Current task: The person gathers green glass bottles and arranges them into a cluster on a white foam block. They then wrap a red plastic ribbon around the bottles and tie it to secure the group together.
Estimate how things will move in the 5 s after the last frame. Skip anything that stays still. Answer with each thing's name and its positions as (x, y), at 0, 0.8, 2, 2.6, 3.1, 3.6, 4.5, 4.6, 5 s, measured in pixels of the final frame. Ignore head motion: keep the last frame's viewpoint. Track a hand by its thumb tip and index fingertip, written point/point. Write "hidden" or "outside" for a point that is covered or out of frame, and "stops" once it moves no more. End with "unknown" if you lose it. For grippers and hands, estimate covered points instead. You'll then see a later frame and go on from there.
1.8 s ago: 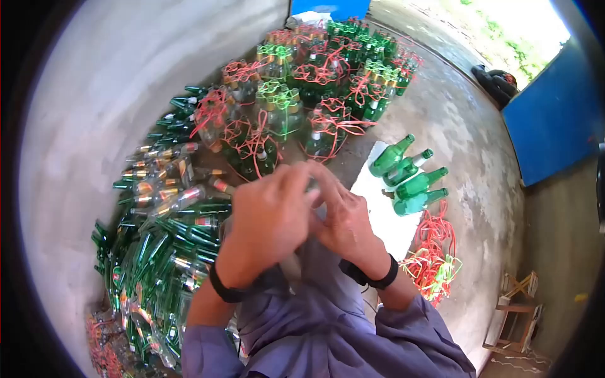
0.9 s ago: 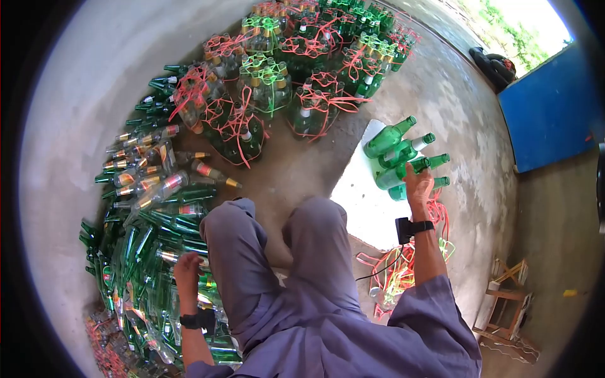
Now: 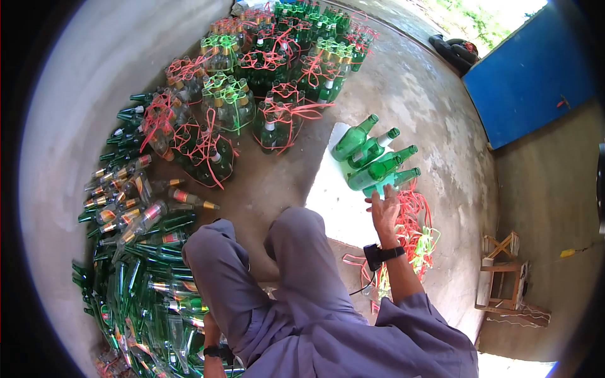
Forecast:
green glass bottle: hidden (223, 320) (224, 324) (171, 266) (273, 202) (346, 159) (349, 165) stops
left hand: (220, 313)/(219, 312) (209, 324)/(207, 320) (213, 317)/(205, 321) (184, 275)/(156, 252) (253, 234)/(243, 191) (246, 247)/(240, 231) (237, 228)/(232, 217) (235, 222)/(233, 213) (215, 209)/(221, 207)
right hand: (375, 192)/(384, 185) (304, 208)/(303, 194) (296, 205)/(297, 197) (217, 281)/(201, 234) (270, 200)/(282, 186) (358, 143)/(371, 148) (327, 184)/(324, 184) (283, 239)/(279, 231) (226, 325)/(219, 292)

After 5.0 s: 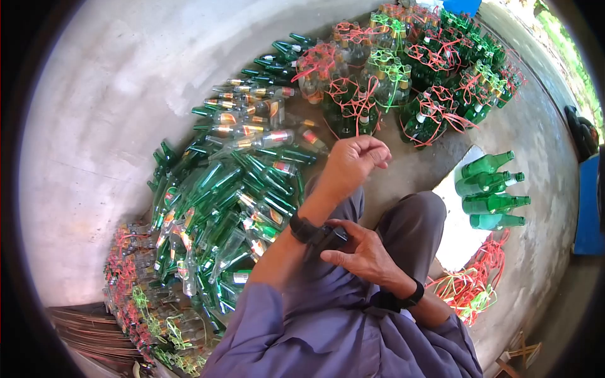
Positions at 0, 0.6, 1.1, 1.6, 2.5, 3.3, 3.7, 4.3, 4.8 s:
left hand: (384, 151)/(387, 152) (336, 139)/(345, 144) (280, 136)/(295, 138) (288, 144)/(299, 145) (333, 163)/(334, 164) (310, 159)/(319, 165) (305, 157)/(315, 163) (310, 158)/(318, 163) (323, 164)/(331, 170)
right hand: (325, 255)/(332, 225) (317, 260)/(304, 248) (287, 264)/(288, 241) (297, 252)/(299, 253) (298, 260)/(301, 261) (300, 254)/(299, 256) (297, 256)/(295, 256) (296, 256)/(295, 257) (293, 259)/(298, 262)

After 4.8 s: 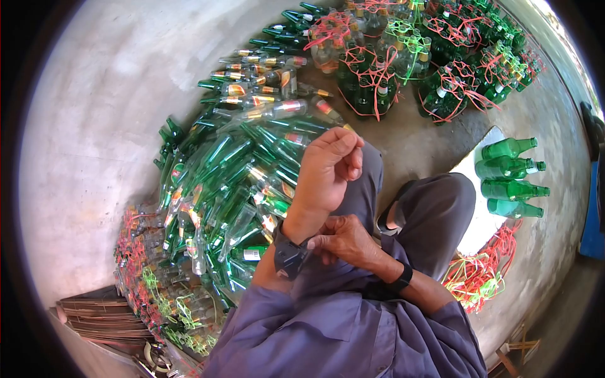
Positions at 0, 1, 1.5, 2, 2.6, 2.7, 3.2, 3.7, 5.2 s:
green glass bottle with white neck label: (275, 205) (275, 205) (275, 205) (275, 205) (275, 205) (275, 205) (275, 205) (279, 212) (522, 225)
left hand: (346, 135)/(355, 143) (291, 209)/(291, 209) (291, 250)/(291, 250) (260, 202)/(252, 188) (259, 198)/(260, 194) (258, 199)/(260, 195) (264, 213)/(263, 209) (275, 215)/(272, 212) (318, 146)/(318, 138)
right hand: (308, 241)/(314, 244) (342, 227)/(341, 227) (412, 194)/(408, 198) (447, 188)/(442, 193) (445, 189)/(441, 190) (446, 189)/(442, 191) (443, 191)/(441, 191) (439, 187)/(435, 189) (523, 220)/(524, 222)

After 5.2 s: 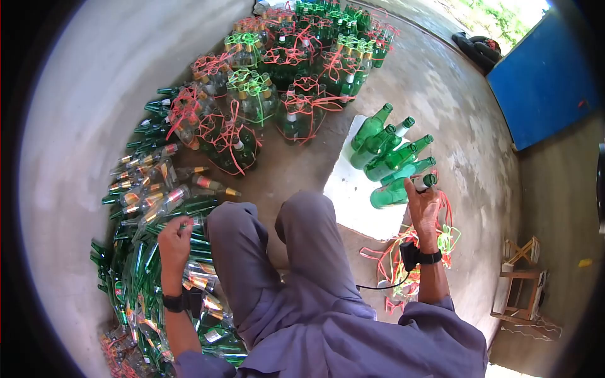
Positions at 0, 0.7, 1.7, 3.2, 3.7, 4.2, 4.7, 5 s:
green glass bottle: hidden hidden (224, 240) (237, 159) (324, 157) (366, 173) (376, 180) (378, 182)
left hand: (189, 228)/(187, 221) (232, 283)/(232, 281) (223, 246)/(218, 242) (223, 183)/(203, 146) (300, 180)/(296, 141) (231, 214)/(226, 197) (220, 214)/(217, 204) (220, 213)/(218, 203)
right hand: (408, 182)/(412, 183) (413, 183)/(415, 191) (404, 220)/(412, 218) (317, 172)/(323, 148) (341, 145)/(347, 143) (390, 155)/(398, 163) (397, 164)/(407, 171) (403, 166)/(410, 176)

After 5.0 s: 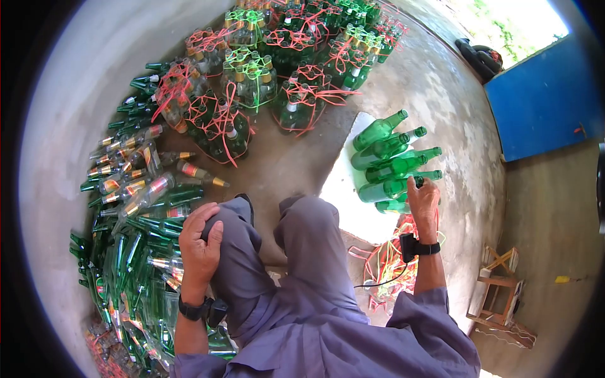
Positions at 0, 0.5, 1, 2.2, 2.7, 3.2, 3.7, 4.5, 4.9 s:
left hand: (219, 224)/(217, 211) (218, 225)/(216, 210) (193, 240)/(195, 228) (208, 259)/(197, 239) (211, 266)/(214, 260) (224, 285)/(219, 281) (212, 283)/(208, 279) (149, 224)/(136, 217) (149, 222)/(137, 214)
right hand: (412, 178)/(417, 187) (409, 182)/(414, 190) (375, 217)/(380, 218) (387, 221)/(403, 205) (333, 233)/(350, 204) (319, 226)/(324, 195) (320, 216)/(321, 189) (319, 206)/(324, 184) (319, 205)/(324, 183)

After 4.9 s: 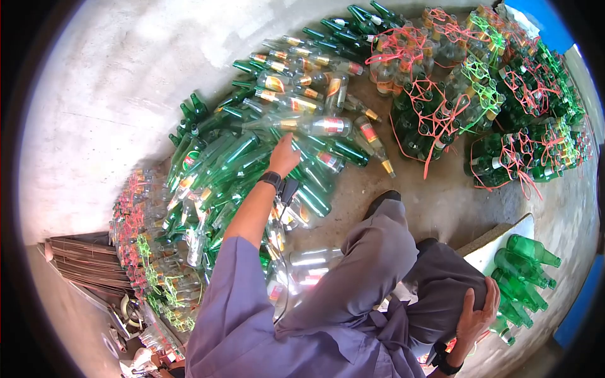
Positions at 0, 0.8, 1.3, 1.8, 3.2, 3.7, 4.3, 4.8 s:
green glass bottle: (312, 170) (318, 177) (373, 194) (493, 265) (501, 280) stops
left hand: (298, 151)/(290, 134) (306, 162)/(299, 155) (366, 192)/(374, 183) (511, 294)/(528, 293) (337, 236)/(337, 236) (312, 210)/(311, 210) (285, 134)/(289, 119) (296, 148)/(294, 141)
right hand: (473, 293)/(490, 280) (474, 292)/(490, 279) (471, 296)/(489, 287) (491, 282)/(516, 262) (517, 289)/(514, 291) (501, 307)/(499, 305) (494, 291)/(495, 286) (496, 286)/(490, 279)

